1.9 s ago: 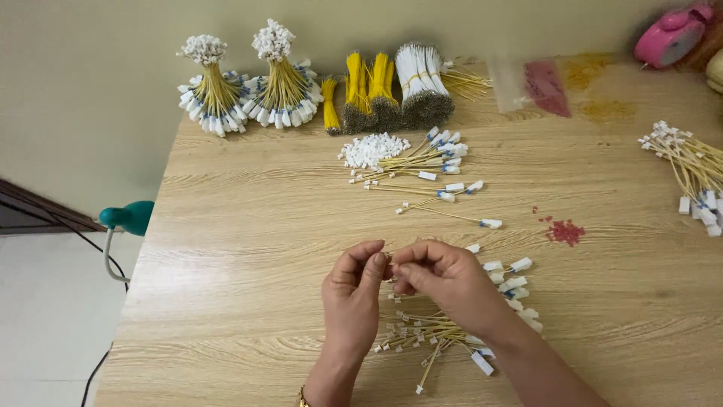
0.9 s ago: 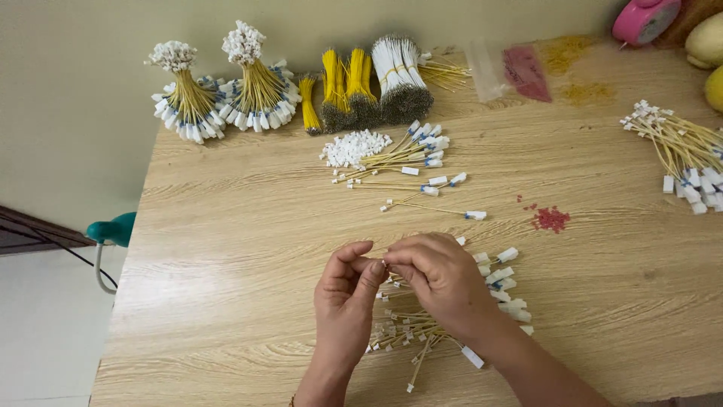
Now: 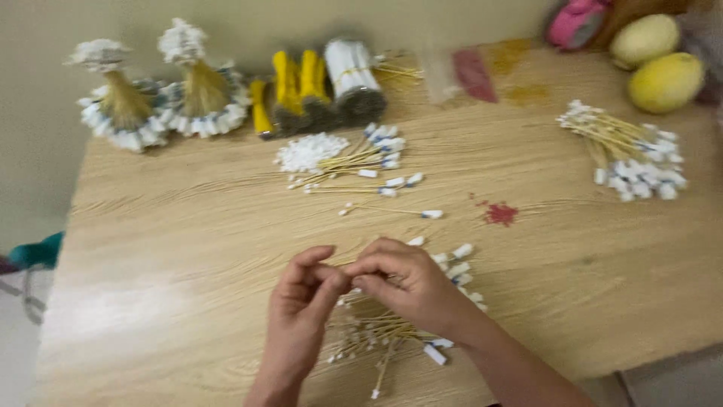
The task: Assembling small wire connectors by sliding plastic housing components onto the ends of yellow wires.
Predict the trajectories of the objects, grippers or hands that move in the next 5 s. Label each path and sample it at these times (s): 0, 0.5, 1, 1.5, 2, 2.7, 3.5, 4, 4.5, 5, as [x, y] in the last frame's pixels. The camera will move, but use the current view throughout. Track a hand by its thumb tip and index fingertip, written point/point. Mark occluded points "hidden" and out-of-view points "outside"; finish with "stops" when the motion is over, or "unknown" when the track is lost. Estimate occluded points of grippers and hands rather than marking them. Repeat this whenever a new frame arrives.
yellow wire with white connectors: [391, 210] [391, 210] [391, 210] [395, 209] [386, 207] [362, 259] [373, 261] [376, 259] [376, 263] [376, 267]
left hand: [339, 279]/[335, 253] [352, 287]/[352, 263] [340, 226]/[336, 211] [350, 214]/[346, 212] [347, 210]/[345, 207] [335, 255]/[339, 248] [339, 271]/[334, 251] [335, 269]/[333, 250] [338, 274]/[334, 254] [337, 274]/[331, 259]
right hand: [359, 281]/[353, 275] [386, 256]/[385, 253] [470, 203]/[484, 202] [480, 190]/[483, 194] [466, 191]/[474, 195] [377, 264]/[370, 258] [357, 273]/[356, 262] [385, 260]/[377, 253] [361, 276]/[358, 267] [367, 289]/[356, 273]

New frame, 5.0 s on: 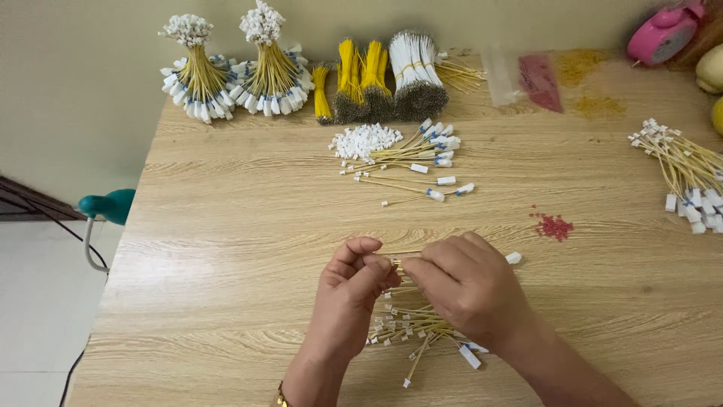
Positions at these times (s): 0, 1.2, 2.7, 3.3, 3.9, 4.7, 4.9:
yellow wire with white connectors: [427, 198] [427, 198] [427, 198] [427, 198] [424, 202] [424, 245] [429, 246]
left hand: [383, 262]/[378, 247] [386, 262]/[380, 249] [390, 269]/[384, 251] [380, 270]/[380, 260] [389, 210]/[382, 205] [391, 237]/[394, 228] [385, 246]/[391, 238]
right hand: [416, 279]/[408, 262] [415, 271]/[407, 264] [411, 275]/[403, 267] [490, 207]/[492, 201] [532, 204]/[540, 210] [442, 237]/[434, 228] [419, 250]/[413, 243]

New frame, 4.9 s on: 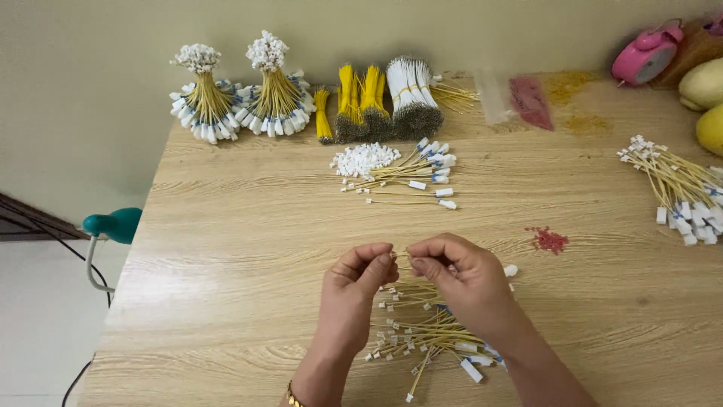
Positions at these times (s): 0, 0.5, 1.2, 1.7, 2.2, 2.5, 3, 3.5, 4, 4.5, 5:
yellow wire with white connectors: [427, 259] [426, 263] [430, 264] [420, 264] [411, 263] [411, 263] hidden hidden hidden hidden hidden
yellow wire with white connectors: [411, 203] [411, 203] [411, 203] [411, 203] [408, 211] [405, 209] [400, 220] [397, 260] [424, 261] stops
left hand: [384, 259]/[389, 251] [389, 272]/[382, 255] [387, 280]/[382, 257] [379, 278]/[380, 263] [361, 214]/[356, 206] [365, 213]/[361, 211] [371, 228]/[368, 223] [371, 251]/[373, 244] [381, 265]/[375, 252] [383, 270]/[378, 255] [378, 276]/[377, 259]
right hand: [418, 263]/[412, 256] [406, 276]/[399, 264] [410, 281]/[403, 275] [488, 236]/[490, 231] [521, 238]/[525, 235] [510, 236]/[517, 234] [434, 260]/[426, 252] [400, 266]/[398, 256] [394, 272]/[391, 264] [395, 277]/[395, 269] [398, 278]/[393, 271]

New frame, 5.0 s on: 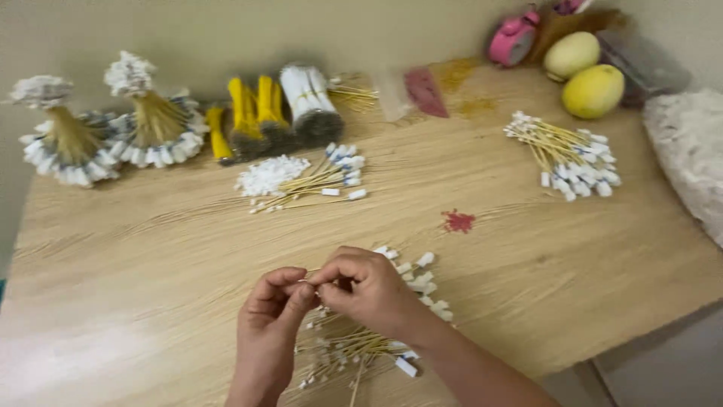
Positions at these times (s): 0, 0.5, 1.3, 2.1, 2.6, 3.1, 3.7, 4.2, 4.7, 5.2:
yellow wire with white connectors: [320, 202] [320, 202] [320, 202] [316, 214] [310, 233] [335, 274] [336, 276] [340, 273] [334, 277] [334, 277]
small bunch of yellow wires with connectors: [319, 176] [319, 176] [319, 176] [319, 176] [319, 176] [319, 176] [319, 176] [319, 176] [319, 176] [318, 192]
left hand: [306, 291]/[302, 274] [287, 264]/[284, 260] [286, 220]/[281, 216] [279, 224]/[279, 223] [276, 252]/[273, 243] [298, 287]/[298, 275] [300, 295]/[294, 276] [301, 300]/[295, 282] [295, 285]/[291, 277] [273, 223]/[267, 210]
right hand: [322, 290]/[317, 284] [450, 214]/[457, 210] [426, 225]/[425, 220] [375, 251]/[370, 242] [339, 271]/[334, 264] [315, 293]/[311, 282] [312, 302]/[308, 296] [316, 301]/[312, 298] [424, 229]/[428, 224] [447, 237]/[453, 234]

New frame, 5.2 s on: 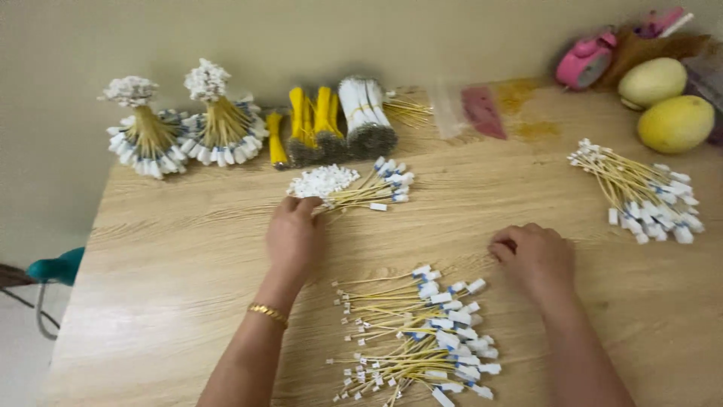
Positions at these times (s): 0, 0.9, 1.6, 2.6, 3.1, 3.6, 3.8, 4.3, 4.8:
yellow wire with white connectors: hidden hidden hidden [372, 246] [381, 276] [383, 278] [380, 280] [381, 279] [379, 291]
small bunch of yellow wires with connectors: [367, 190] [363, 200] [361, 203] [347, 208] stops
left hand: [321, 216]/[316, 204] [325, 228]/[320, 218] [320, 206]/[317, 203] [331, 244]/[333, 242] [336, 289]/[336, 281] [339, 294]/[329, 284] [335, 294]/[328, 285] [334, 296]/[329, 290] [338, 312]/[330, 299]
right hand: [493, 248]/[498, 246] [502, 231]/[502, 227] [489, 238]/[493, 236] [393, 268]/[389, 255] [356, 290]/[354, 279] [353, 300]/[347, 289] [352, 303]/[346, 292] [354, 301]/[355, 292] [363, 316]/[355, 313]

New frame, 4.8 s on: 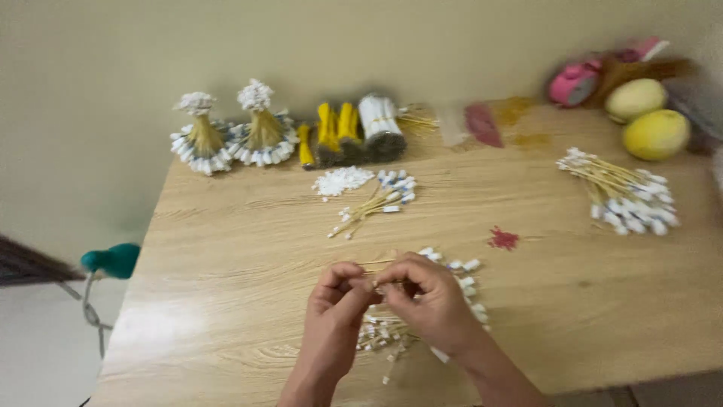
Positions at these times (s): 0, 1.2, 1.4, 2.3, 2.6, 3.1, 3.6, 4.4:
yellow wire with white connectors: [402, 268] [386, 260] [386, 260] [386, 260] hidden hidden hidden hidden
yellow wire with white connectors: hidden hidden hidden [372, 215] [379, 199] [396, 271] [408, 276] [413, 278]
left hand: [365, 285]/[359, 275] [335, 271]/[331, 260] [329, 252]/[323, 242] [345, 224]/[340, 223] [346, 237]/[346, 233] [356, 276]/[355, 267] stops
right hand: [387, 288]/[381, 285] [476, 241]/[481, 243] [480, 241]/[487, 239] [436, 265]/[432, 261] [403, 240]/[400, 231] [368, 263]/[365, 252] [368, 268]/[366, 262] [376, 278]/[369, 270]

